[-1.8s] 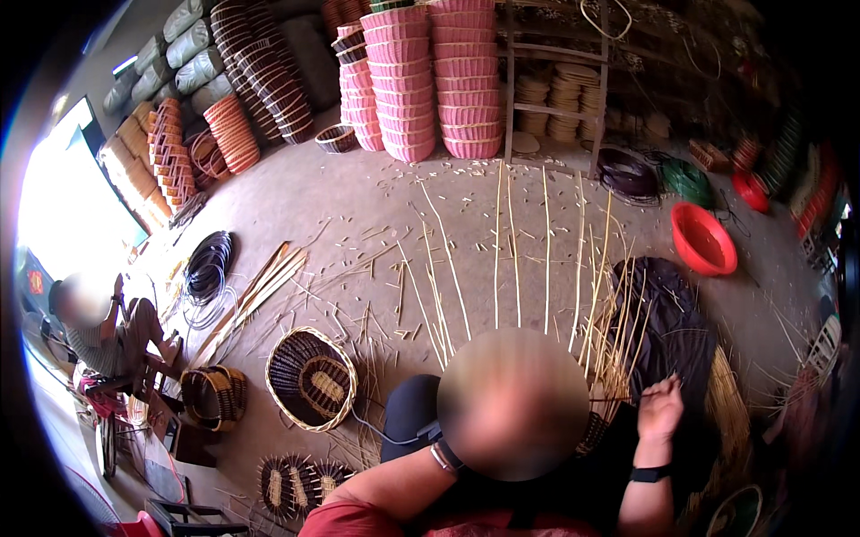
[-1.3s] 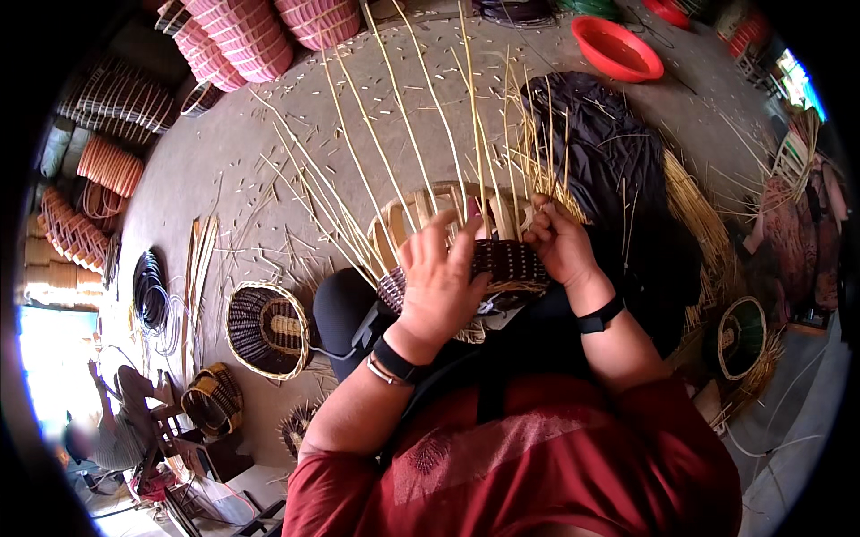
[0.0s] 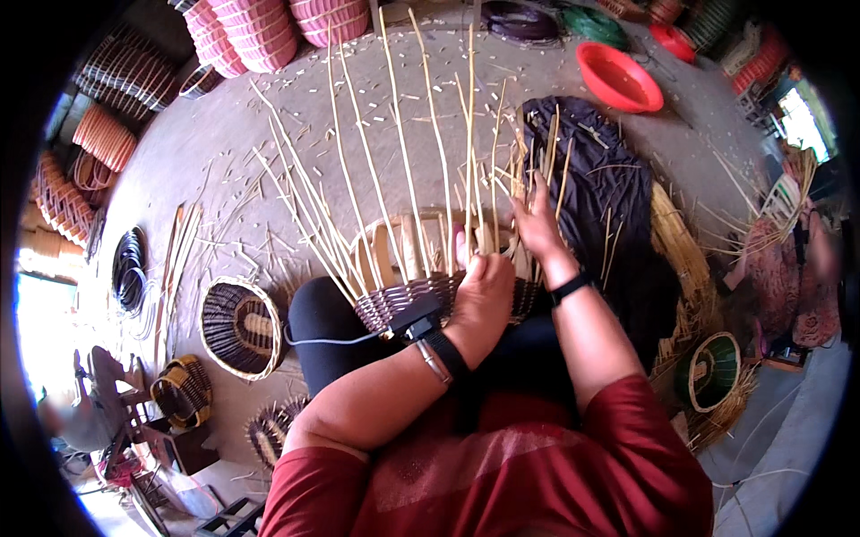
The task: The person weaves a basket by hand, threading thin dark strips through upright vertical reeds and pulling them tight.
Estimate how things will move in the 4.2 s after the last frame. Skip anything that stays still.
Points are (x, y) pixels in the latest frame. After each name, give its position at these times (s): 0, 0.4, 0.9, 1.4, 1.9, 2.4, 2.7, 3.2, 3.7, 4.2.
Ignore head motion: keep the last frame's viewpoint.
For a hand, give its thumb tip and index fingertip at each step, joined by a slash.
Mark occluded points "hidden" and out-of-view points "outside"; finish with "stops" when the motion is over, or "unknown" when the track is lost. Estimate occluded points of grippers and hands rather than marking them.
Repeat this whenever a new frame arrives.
partly woven basket with upright reeds: (441, 275) (442, 259) (448, 281) (454, 269) (452, 262) (484, 257) (481, 264) (482, 254) (488, 252) (477, 265)
thin dark weaving strip: (527, 181) (562, 185) (520, 186) (527, 175) (533, 167) (589, 227) (567, 176) (494, 118) (572, 216) (581, 223)
left hand: (509, 301)/(506, 280) (484, 322)/(502, 268) (487, 339)/(476, 267) (506, 331)/(498, 277) (505, 305)/(523, 270) (458, 319)/(457, 259) (474, 339)/(458, 271) (519, 320)/(498, 253) (540, 317)/(553, 255) (524, 323)/(557, 271)
right hand: (525, 212)/(546, 188) (573, 230)/(551, 216) (540, 235)/(522, 235) (533, 212)/(562, 167) (531, 205)/(533, 175) (687, 191)/(665, 156) (576, 211)/(549, 193) (502, 170)/(499, 129) (604, 225)/(587, 218) (608, 240)/(596, 233)

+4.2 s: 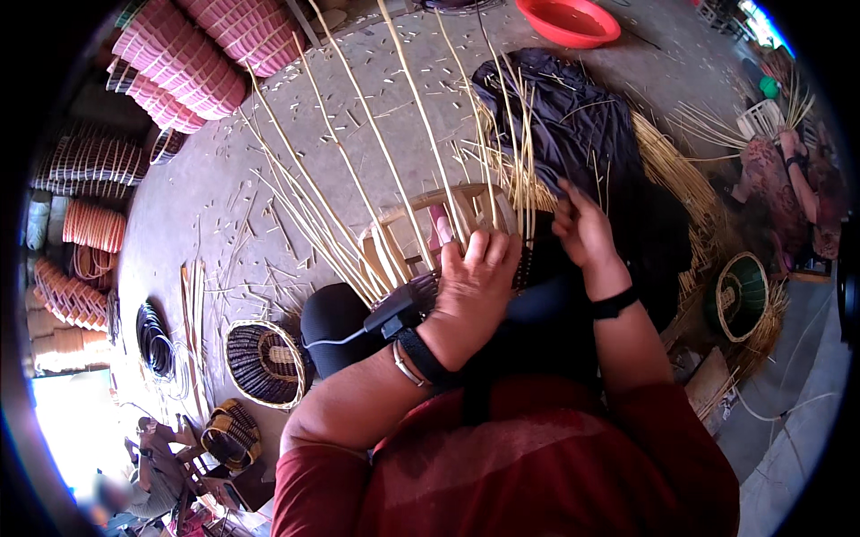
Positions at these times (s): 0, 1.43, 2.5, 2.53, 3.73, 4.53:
partly woven basket with upright reeds: (443, 262) (416, 278) (418, 278) (417, 277) (334, 356) (334, 356)
thin dark weaving strip: (548, 185) (363, 164) hidden hidden (452, 185) (470, 176)
left hand: (511, 307)/(528, 247) (434, 279)/(403, 222) (497, 315)/(471, 259) (495, 313)/(470, 257) (431, 465)/(444, 438) (470, 498)/(472, 477)
right hand: (581, 196)/(568, 191) (403, 195)/(387, 161) (468, 190)/(461, 180) (464, 191)/(457, 172) (477, 211)/(454, 221) (496, 199)/(470, 212)

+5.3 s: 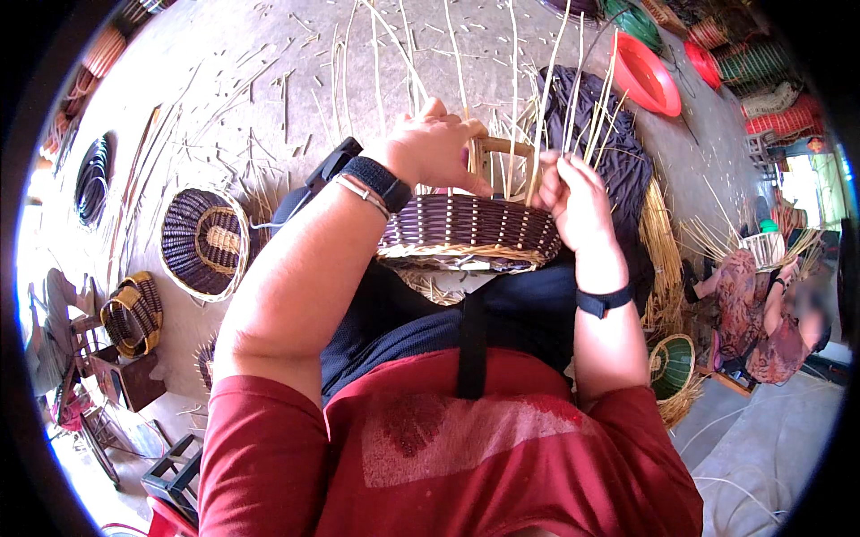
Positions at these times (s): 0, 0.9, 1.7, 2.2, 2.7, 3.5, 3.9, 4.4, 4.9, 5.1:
partly woven basket with upright reeds: (464, 204) (468, 201) (418, 207) (402, 196) (463, 205) (462, 192) (451, 192) (464, 189) (435, 190) (431, 193)
thin dark weaving strip: (566, 134) (608, 160) (542, 205) (528, 142) (549, 186) (589, 173) (603, 169) (582, 206) (528, 131) (550, 111)
left hand: (497, 199)/(491, 146) (485, 164)/(461, 133) (475, 266)/(488, 211) (475, 250)/(494, 224) (425, 263)/(433, 196) (497, 266)/(498, 198) (490, 273)/(530, 210) (485, 262)/(530, 212) (422, 252)/(398, 191) (444, 143)/(437, 96)
right hand: (571, 160)/(552, 159) (604, 197)/(581, 187) (561, 219)/(549, 204) (522, 170)/(545, 151) (636, 188)/(623, 146) (536, 128)/(571, 84) (573, 192)/(569, 176) (608, 226)/(592, 210) (528, 146)/(490, 142) (534, 143)/(496, 143)

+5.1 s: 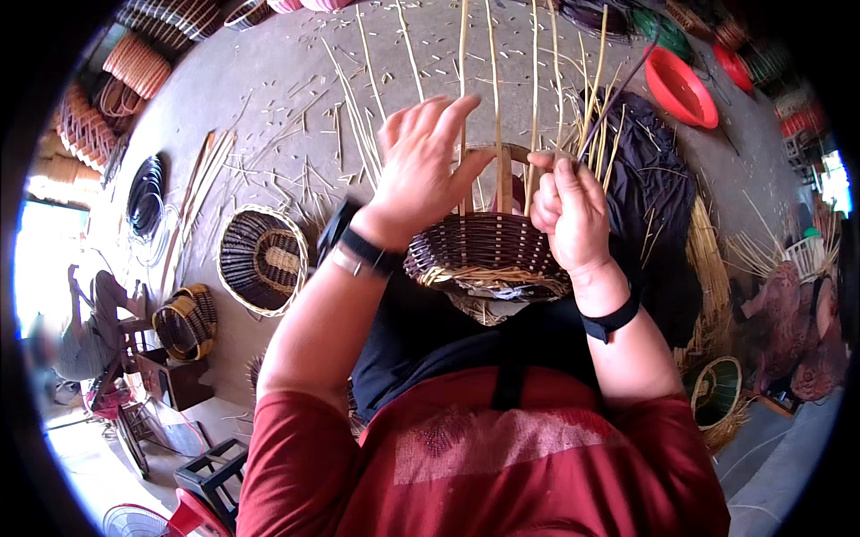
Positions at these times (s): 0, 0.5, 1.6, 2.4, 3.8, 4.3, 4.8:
partly woven basket with upright reeds: (484, 222) (498, 218) (496, 214) (487, 210) (487, 225) (501, 229) (501, 225)
thin dark weaving strip: (591, 134) (582, 151) hidden hidden hidden hidden (616, 243)
left hand: (494, 172)/(484, 126) (503, 158)/(489, 131) (522, 269)/(500, 199) (503, 264)/(527, 205) (519, 290)/(516, 219) (532, 300)/(558, 221) (523, 282)/(558, 233)
right hand: (578, 168)/(543, 170) (600, 170)/(568, 175) (507, 123)/(508, 73) (551, 136)/(573, 106) (590, 163)/(607, 134) (578, 139)/(576, 116) (667, 222)/(653, 192)

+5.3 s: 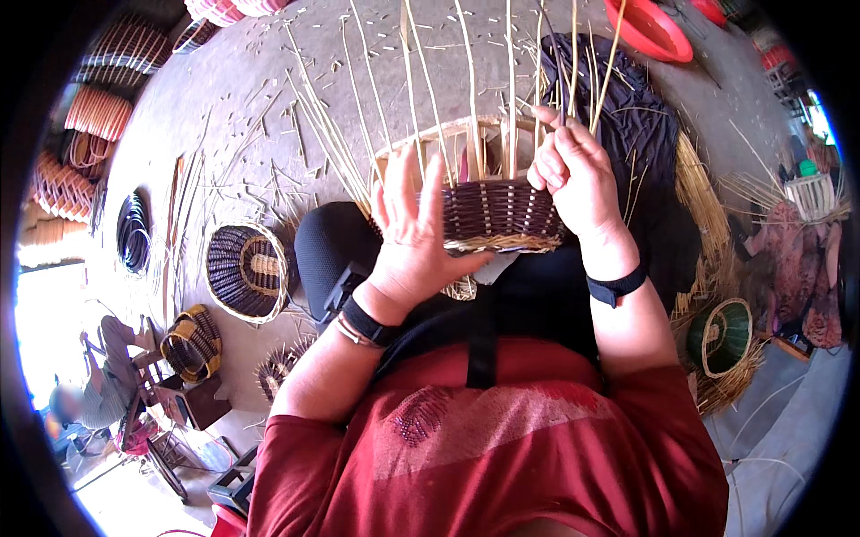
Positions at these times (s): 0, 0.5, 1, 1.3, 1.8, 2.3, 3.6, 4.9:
partly woven basket with upright reeds: (470, 191) (472, 192) (487, 187) (483, 183) (499, 176) (509, 187) (456, 195) (456, 196)
thin dark weaving strip: (559, 101) (577, 121) (591, 137) (598, 146) (604, 140) hidden (479, 47) hidden
left hand: (490, 263)/(456, 170) (537, 253)/(504, 173) (535, 239)/(553, 178) (525, 248)/(554, 181) (500, 264)/(467, 161) (566, 251)/(559, 182) (441, 198)/(440, 187) (509, 229)/(525, 182)
right hand: (572, 137)/(542, 123) (523, 100)/(547, 49) (565, 100)/(562, 73) (639, 152)/(628, 131) (636, 156)/(610, 132) (581, 85)/(592, 49) (516, 101)/(451, 90) (573, 147)/(563, 134)

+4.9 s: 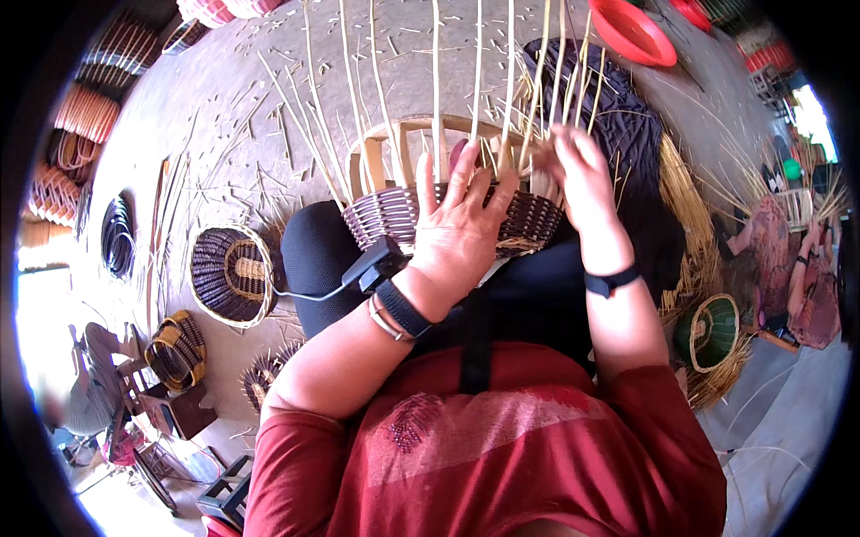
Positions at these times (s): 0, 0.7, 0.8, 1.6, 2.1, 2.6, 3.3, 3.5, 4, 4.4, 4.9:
partly woven basket with upright reeds: (450, 191) (458, 188) (457, 188) (476, 196) (475, 189) (485, 186) (485, 182) (491, 176) (470, 180) (509, 167) (537, 171)
thin dark weaving strip: hidden (570, 106) (572, 106) (591, 107) (579, 90) (593, 144) (571, 182) (601, 193) (590, 185) (624, 96) hidden
left hand: (502, 224)/(519, 177) (534, 227)/(547, 190) (536, 226)/(544, 192) (453, 223)/(464, 195) (556, 240)/(537, 167) (554, 238)/(525, 165) (551, 240)/(532, 175) (558, 236)/(568, 172) (542, 235)/(571, 191) (474, 256)/(471, 159) (581, 238)/(580, 164)
right hand: (565, 145)/(555, 132) (571, 146)/(573, 127) (553, 138)/(568, 109) (598, 145)/(568, 128) (600, 118)/(593, 101) (607, 141)/(597, 119) (624, 146)/(626, 117) (630, 205)/(616, 186) (633, 164)/(622, 156) (635, 126)/(602, 109) (583, 84)/(598, 51)

